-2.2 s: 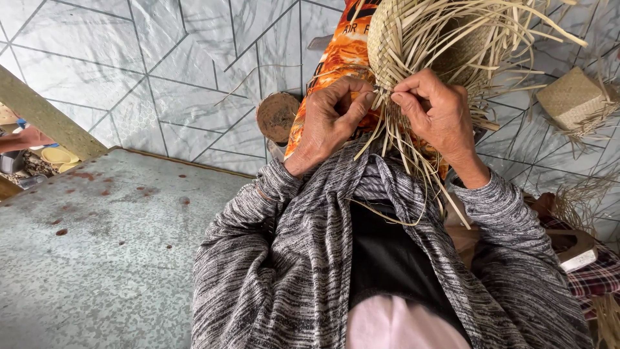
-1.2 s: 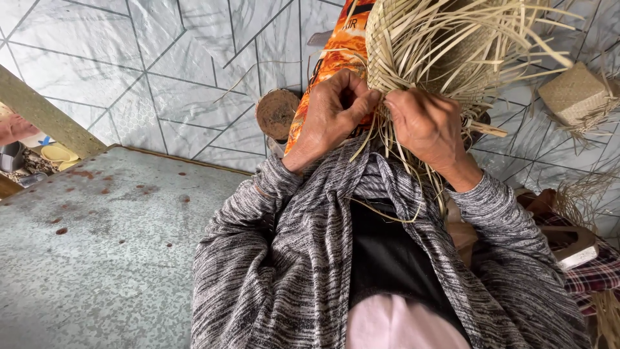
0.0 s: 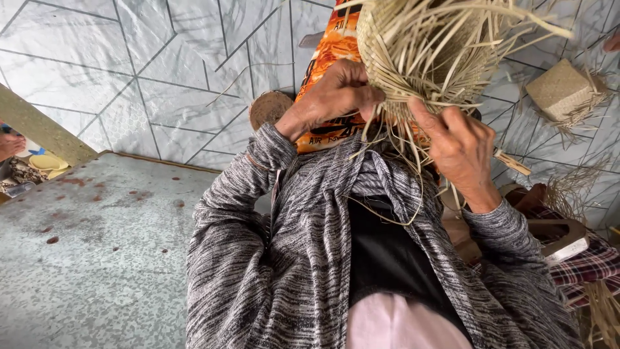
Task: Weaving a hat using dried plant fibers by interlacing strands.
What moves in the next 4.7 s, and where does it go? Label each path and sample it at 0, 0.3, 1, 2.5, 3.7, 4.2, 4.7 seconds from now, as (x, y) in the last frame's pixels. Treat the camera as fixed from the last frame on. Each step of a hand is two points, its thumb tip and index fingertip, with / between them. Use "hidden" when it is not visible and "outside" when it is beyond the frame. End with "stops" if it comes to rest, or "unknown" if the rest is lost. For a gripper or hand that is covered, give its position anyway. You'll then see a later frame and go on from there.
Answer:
partly woven straw hat: (426, 53) (427, 53) (428, 53) (439, 35) (435, 39) (438, 44) (442, 47)
small wooden-handled weaving tool: (511, 162) (521, 167) (543, 173) hidden (492, 142) hidden hidden
left hand: (376, 100)/(367, 112) (380, 91)/(370, 110) (379, 87)/(367, 104) (388, 88)/(386, 100) (382, 86)/(369, 102) (377, 72)/(364, 89) (384, 75)/(374, 91)
right hand: (447, 113)/(419, 102) (471, 106)/(455, 92) (526, 101)/(522, 75) (427, 92)/(423, 78) (539, 66)/(544, 52) unknown

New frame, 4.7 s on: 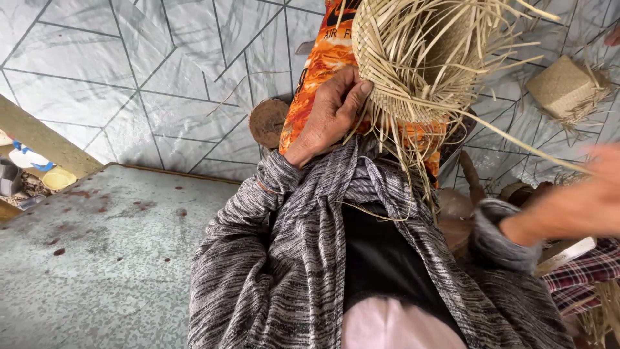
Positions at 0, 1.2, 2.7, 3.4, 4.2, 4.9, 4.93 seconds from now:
partly woven straw hat: (422, 54) (415, 47) (414, 49) (416, 48) (442, 39) (437, 36) (436, 35)
small wooden-handled weaving tool: hidden (500, 119) (480, 111) (477, 117) (479, 139) (469, 140) (469, 140)
left hand: (368, 83)/(360, 98) (367, 91)/(366, 102) (362, 93)/(365, 116) (345, 101)/(360, 104) (363, 107)/(362, 113) (358, 109)/(361, 117) (358, 109)/(361, 118)

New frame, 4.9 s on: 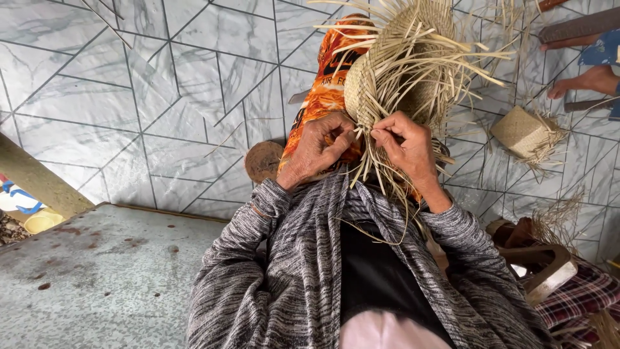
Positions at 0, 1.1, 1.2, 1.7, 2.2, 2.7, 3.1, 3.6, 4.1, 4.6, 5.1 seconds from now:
partly woven straw hat: (408, 76) (400, 77) (400, 77) (398, 80) (400, 82) (398, 85) stops
small wooden-handled weaving tool: (444, 157) (439, 156) (439, 155) (444, 162) (448, 159) (455, 161) (454, 159) (457, 160) (469, 163) stops
left hand: (350, 132)/(353, 140) (353, 124)/(355, 131) (354, 123)/(355, 131) (355, 124)/(348, 136) (353, 131)/(353, 133) (361, 135)/(360, 140) (365, 134)/(356, 140) (365, 136)/(355, 141) (356, 128)/(348, 136) (363, 122)/(361, 131) (365, 121)/(363, 133)
right hand: (373, 132)/(373, 130) (371, 129)/(371, 129) (371, 129)/(370, 128) (370, 135)/(368, 139) (372, 133)/(371, 134) (383, 139)/(371, 134) (390, 140)/(371, 132) (394, 144)/(370, 132) (409, 145)/(385, 134) (410, 136)/(389, 123) (399, 137)/(373, 127)

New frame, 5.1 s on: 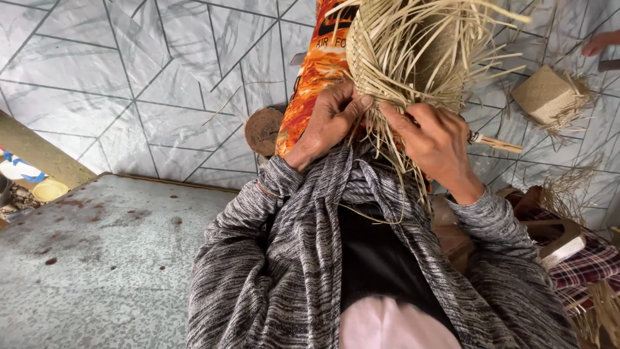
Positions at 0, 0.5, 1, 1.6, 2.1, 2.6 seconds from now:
small wooden-handled weaving tool: (493, 142) (493, 138) (480, 134) (486, 133) (471, 126) (471, 120)
right hand: (411, 114)/(381, 103) (406, 109)/(378, 97) (400, 104)/(370, 91) (402, 105)/(373, 94) (391, 103)/(370, 95) (380, 102)/(369, 100)

